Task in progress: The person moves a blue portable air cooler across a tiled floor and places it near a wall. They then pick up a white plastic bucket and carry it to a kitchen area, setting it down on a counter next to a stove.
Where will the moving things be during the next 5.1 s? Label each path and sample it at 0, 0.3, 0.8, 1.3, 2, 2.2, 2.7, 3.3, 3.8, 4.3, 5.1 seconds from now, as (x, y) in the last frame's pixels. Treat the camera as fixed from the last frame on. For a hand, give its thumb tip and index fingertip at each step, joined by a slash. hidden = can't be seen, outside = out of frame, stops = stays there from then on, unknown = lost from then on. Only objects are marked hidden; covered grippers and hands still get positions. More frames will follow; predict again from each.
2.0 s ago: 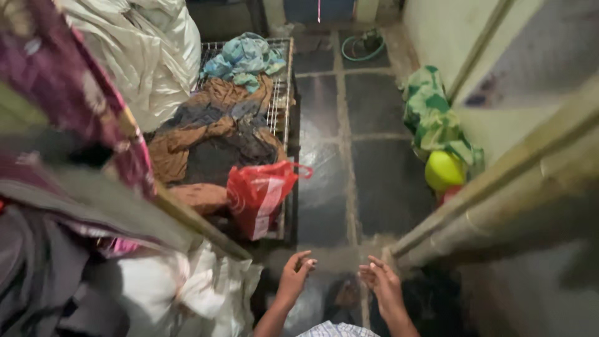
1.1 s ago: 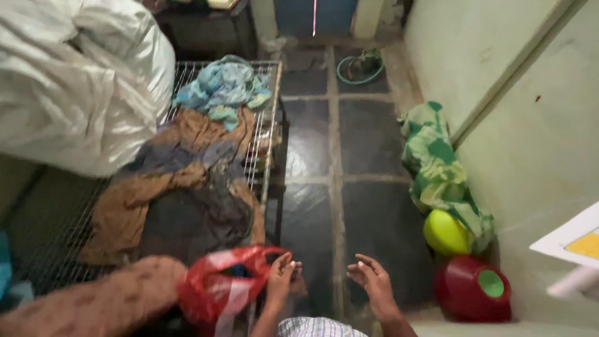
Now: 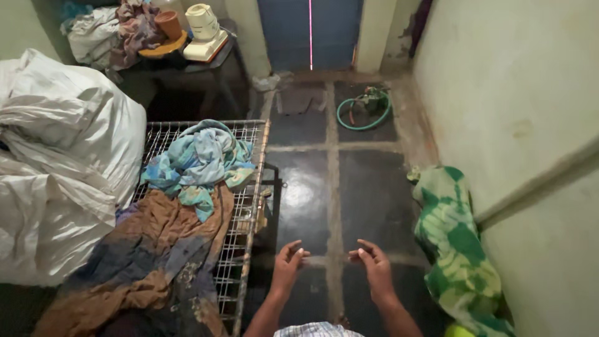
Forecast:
left hand: (301, 252)/(301, 243) (302, 218)/(301, 212) (285, 138)/(286, 137) (285, 101)/(286, 100) (275, 65)/(275, 66) (269, 57)/(268, 59) (245, 43)/(246, 45) (223, 39)/(223, 42) (209, 32)/(209, 36) (190, 34)/(187, 39) (190, 41)/(193, 52)
right hand: (362, 251)/(359, 242) (354, 211)/(351, 205) (331, 135)/(330, 133) (326, 93)/(324, 93) (319, 49)/(315, 51) (311, 42)/(308, 45) (275, 25)/(273, 29) (244, 16)/(242, 21) (229, 5)/(228, 11) (204, 5)/(208, 7) (201, 8)/(202, 12)

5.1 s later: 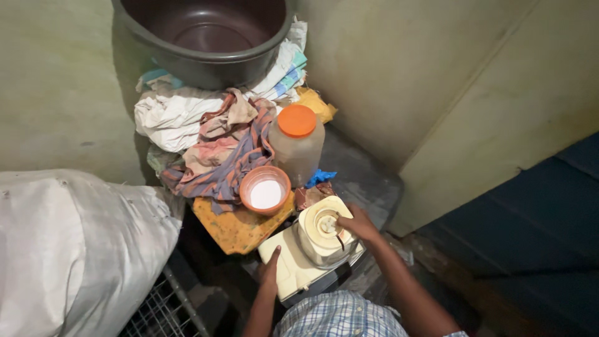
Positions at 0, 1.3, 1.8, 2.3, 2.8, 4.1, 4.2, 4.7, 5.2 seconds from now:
cream mixer grinder base: (315, 247) outside outside outside outside outside outside outside outside
left hand: (280, 246)/(278, 255) (447, 325)/(433, 313) outside outside outside outside outside outside outside
right hand: (339, 221)/(340, 210) outside outside outside outside outside outside outside outside

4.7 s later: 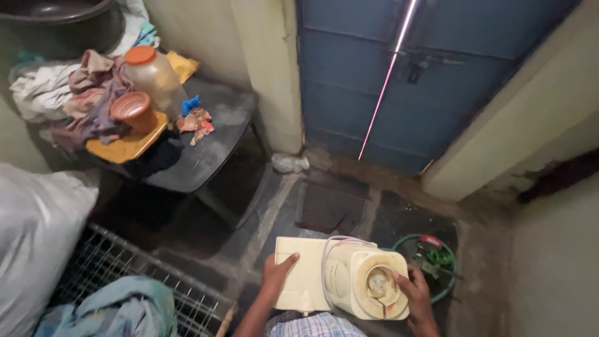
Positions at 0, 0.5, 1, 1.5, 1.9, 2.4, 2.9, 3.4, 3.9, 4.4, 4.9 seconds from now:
cream mixer grinder base: (339, 278) (333, 312) outside outside outside outside outside outside outside outside outside
left hand: (297, 256)/(295, 256) (288, 287)/(285, 286) (246, 324)/(249, 322) outside outside outside outside outside outside outside outside
right hand: (397, 274)/(396, 268) (393, 310)/(392, 302) outside outside outside outside outside outside outside outside outside

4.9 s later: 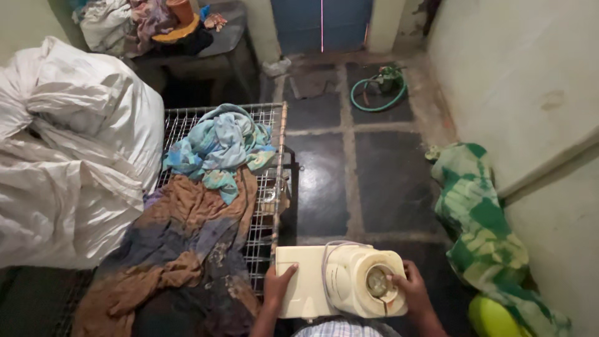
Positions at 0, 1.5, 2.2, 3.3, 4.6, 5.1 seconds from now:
cream mixer grinder base: (339, 282) outside outside outside outside hidden
left hand: (295, 266)/(291, 265) outside outside outside outside unknown
right hand: (390, 276)/(392, 263) outside outside outside unknown

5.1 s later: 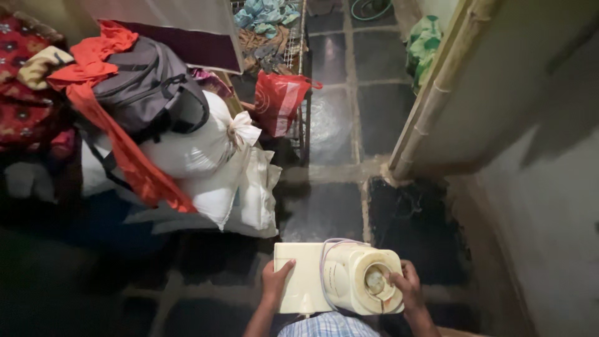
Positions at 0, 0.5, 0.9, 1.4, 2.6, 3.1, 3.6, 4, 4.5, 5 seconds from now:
cream mixer grinder base: (337, 278) outside outside outside outside outside hidden hidden hidden hidden
left hand: (293, 262)/(291, 262) outside outside outside outside outside unknown
right hand: (392, 275)/(391, 265) outside outside outside outside unknown

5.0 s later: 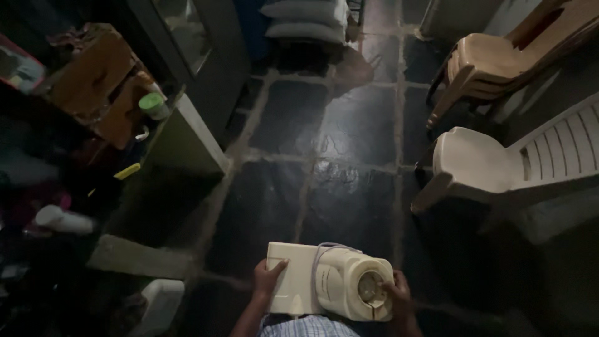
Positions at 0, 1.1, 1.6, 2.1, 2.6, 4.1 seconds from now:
cream mixer grinder base: (328, 281) outside outside outside outside outside
left hand: (286, 261)/(281, 259) outside outside outside outside outside
right hand: (382, 278)/(382, 268) outside outside outside outside outside

